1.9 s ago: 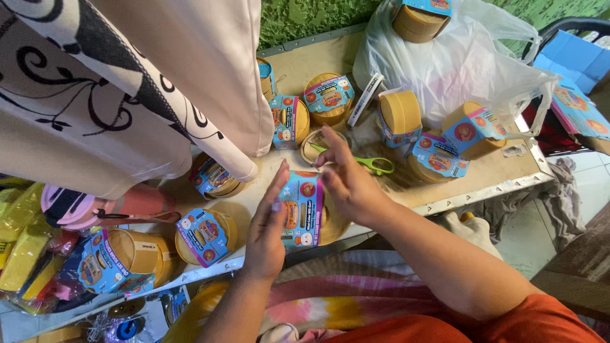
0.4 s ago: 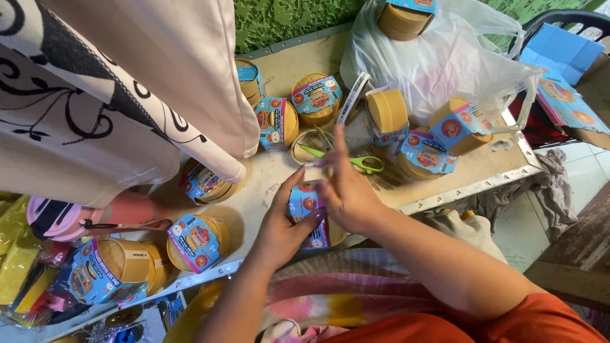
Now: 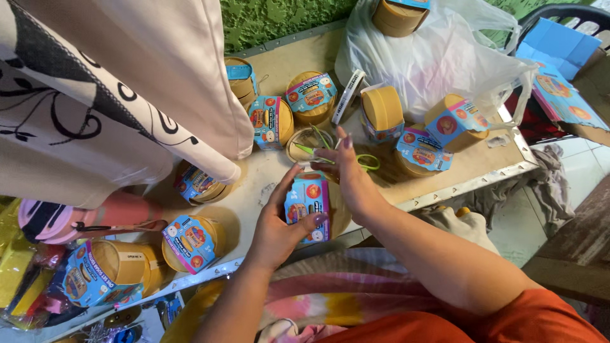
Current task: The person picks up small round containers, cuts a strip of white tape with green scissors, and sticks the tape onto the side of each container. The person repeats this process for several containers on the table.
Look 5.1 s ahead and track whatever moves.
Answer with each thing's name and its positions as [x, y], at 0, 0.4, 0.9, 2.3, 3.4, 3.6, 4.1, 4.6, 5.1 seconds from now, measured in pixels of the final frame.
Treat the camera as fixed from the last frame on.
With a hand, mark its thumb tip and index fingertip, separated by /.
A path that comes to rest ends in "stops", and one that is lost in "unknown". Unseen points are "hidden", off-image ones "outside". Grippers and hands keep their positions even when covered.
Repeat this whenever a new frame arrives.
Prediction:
round tan container with blue label: [313, 210] [319, 215] [321, 197] [307, 187] [158, 245] [158, 246] [166, 244] [181, 234] [181, 234]
left hand: [321, 218]/[299, 168] [329, 232]/[311, 174] [315, 215]/[293, 165] [328, 214]/[240, 189] [191, 259]/[121, 261] [192, 258]/[127, 258] [198, 255]/[136, 257] [319, 254]/[290, 228] [291, 226]/[293, 216]
right hand: [352, 142]/[342, 130] [341, 149]/[332, 137] [343, 150]/[340, 133] [317, 169]/[335, 147] [306, 182]/[304, 195] [306, 179]/[307, 195] [307, 183]/[302, 191] [310, 207]/[294, 201] [297, 207]/[284, 207]

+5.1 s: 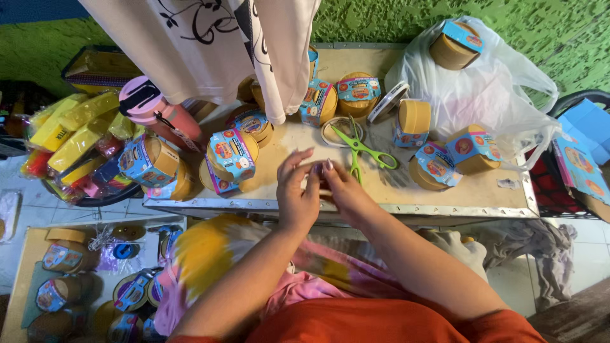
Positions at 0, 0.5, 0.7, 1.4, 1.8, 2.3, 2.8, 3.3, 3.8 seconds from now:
round tan container with blue label: [232, 155] [232, 155] [232, 155] [232, 155] [232, 155] [223, 153] [97, 243] [159, 247] hidden
left hand: [319, 171]/[323, 164] [265, 175]/[248, 165] [294, 191]/[263, 166] [287, 184]/[258, 146] [269, 140]/[237, 114] [253, 138]/[227, 115] [112, 246]/[63, 235] [169, 235]/[141, 250] [160, 236]/[132, 248]
right hand: [326, 165]/[313, 166] [323, 161]/[324, 180] [304, 181]/[295, 191] [309, 175]/[311, 179] [341, 142]/[340, 145] [332, 155]/[338, 158] [346, 156]/[352, 157] [365, 153]/[368, 155] [353, 151]/[356, 157]

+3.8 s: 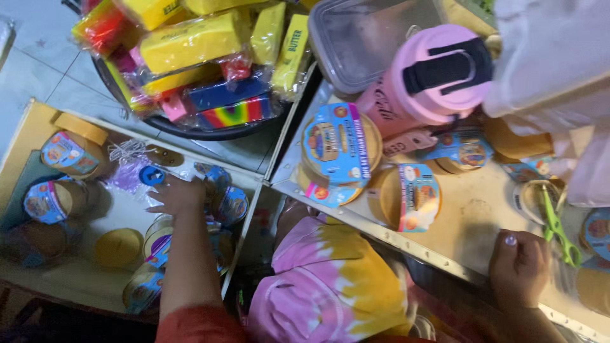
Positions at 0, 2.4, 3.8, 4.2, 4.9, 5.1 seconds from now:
round tan container with blue label: [406, 197] [223, 180] hidden [234, 203] stops
round tan container with blue label: [340, 143] [340, 143] [266, 152] [203, 205] [193, 189] [195, 187]
left hand: [198, 175]/[158, 171] [231, 174]/[188, 169] [281, 181]/[211, 128] [225, 209]/[175, 188] [245, 195]/[199, 182] [231, 188]/[194, 190]

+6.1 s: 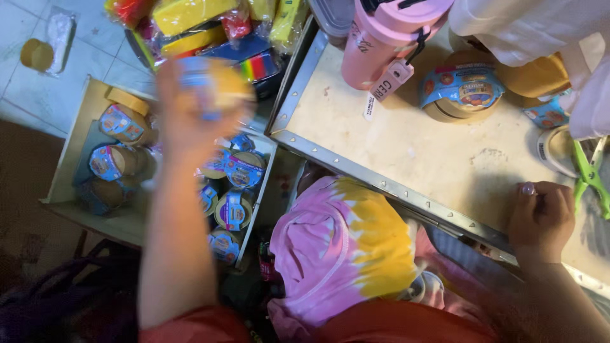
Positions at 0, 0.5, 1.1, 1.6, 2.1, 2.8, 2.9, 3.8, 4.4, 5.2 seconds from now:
round tan container with blue label: [212, 89] [206, 150] [205, 147] hidden hidden hidden hidden [389, 249] stops
small scrap of white tape: hidden hidden hidden hidden hidden hidden hidden [492, 205] [512, 213] [540, 224]
left hand: [242, 116]/[184, 70] [230, 150]/[186, 150] [233, 148]/[185, 142] [195, 136]/[157, 142] [338, 132]/[337, 109] [533, 224]/[528, 222] [528, 219]/[520, 222] [464, 219]/[485, 206] [486, 236]/[510, 218] [540, 242]/[557, 235]
right hand: [528, 195]/[527, 204] [529, 199]/[533, 207] [527, 199]/[530, 205] [517, 194]/[519, 199] [524, 201]/[528, 197] outside/[567, 233] outside/[563, 229] [501, 225]/[494, 211] [534, 234]/[545, 228] [585, 229]/[542, 205]

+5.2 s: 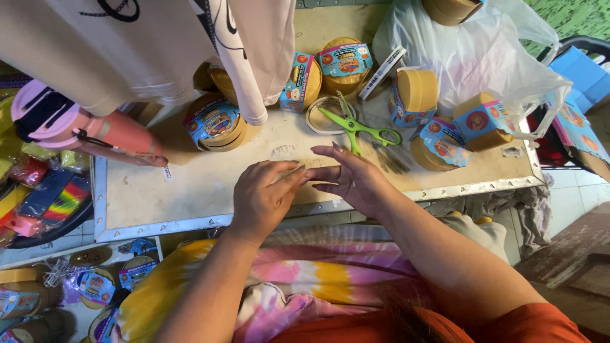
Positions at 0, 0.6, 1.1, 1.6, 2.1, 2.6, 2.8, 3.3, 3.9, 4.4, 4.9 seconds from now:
small scrap of white tape: [302, 168] [317, 169] [330, 171] [313, 160] [313, 171] [317, 169] [321, 170] hidden hidden hidden hidden
left hand: [301, 183]/[301, 171] [331, 196]/[331, 181] [348, 196]/[351, 183] [305, 168]/[307, 163] [307, 171]/[313, 162] [307, 172]/[317, 167] [307, 170]/[320, 160] [302, 167]/[313, 157] [293, 189]/[295, 178] [211, 216]/[206, 206] [107, 280]/[99, 274]
right hand: [337, 149]/[313, 149] [364, 137]/[305, 155] [369, 141]/[294, 162] [321, 176]/[321, 152] [319, 180]/[319, 172] [325, 177]/[324, 175] [329, 176]/[329, 172] [519, 161]/[525, 161] [485, 198]/[493, 185] [527, 263]/[536, 261] [545, 329]/[547, 328]

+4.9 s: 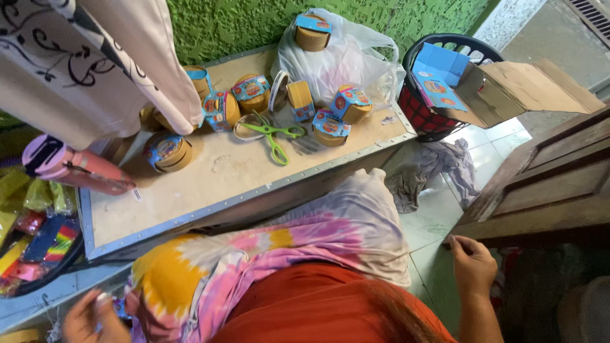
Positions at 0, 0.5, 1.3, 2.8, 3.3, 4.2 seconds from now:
round tan container with blue label: [351, 103] [351, 103] [363, 100] [238, 161] [249, 152] [233, 154]
left hand: [99, 283]/[93, 281] [79, 295]/[73, 296] [197, 205]/[193, 194] [208, 160]/[223, 147] [233, 161]/[221, 141] [236, 167]/[207, 151]
right hand: [451, 236]/[456, 237] [457, 221]/[465, 212] [345, 101]/[403, 95] [251, 177]/[267, 123] [274, 141]/[273, 132] [249, 172]/[264, 119]

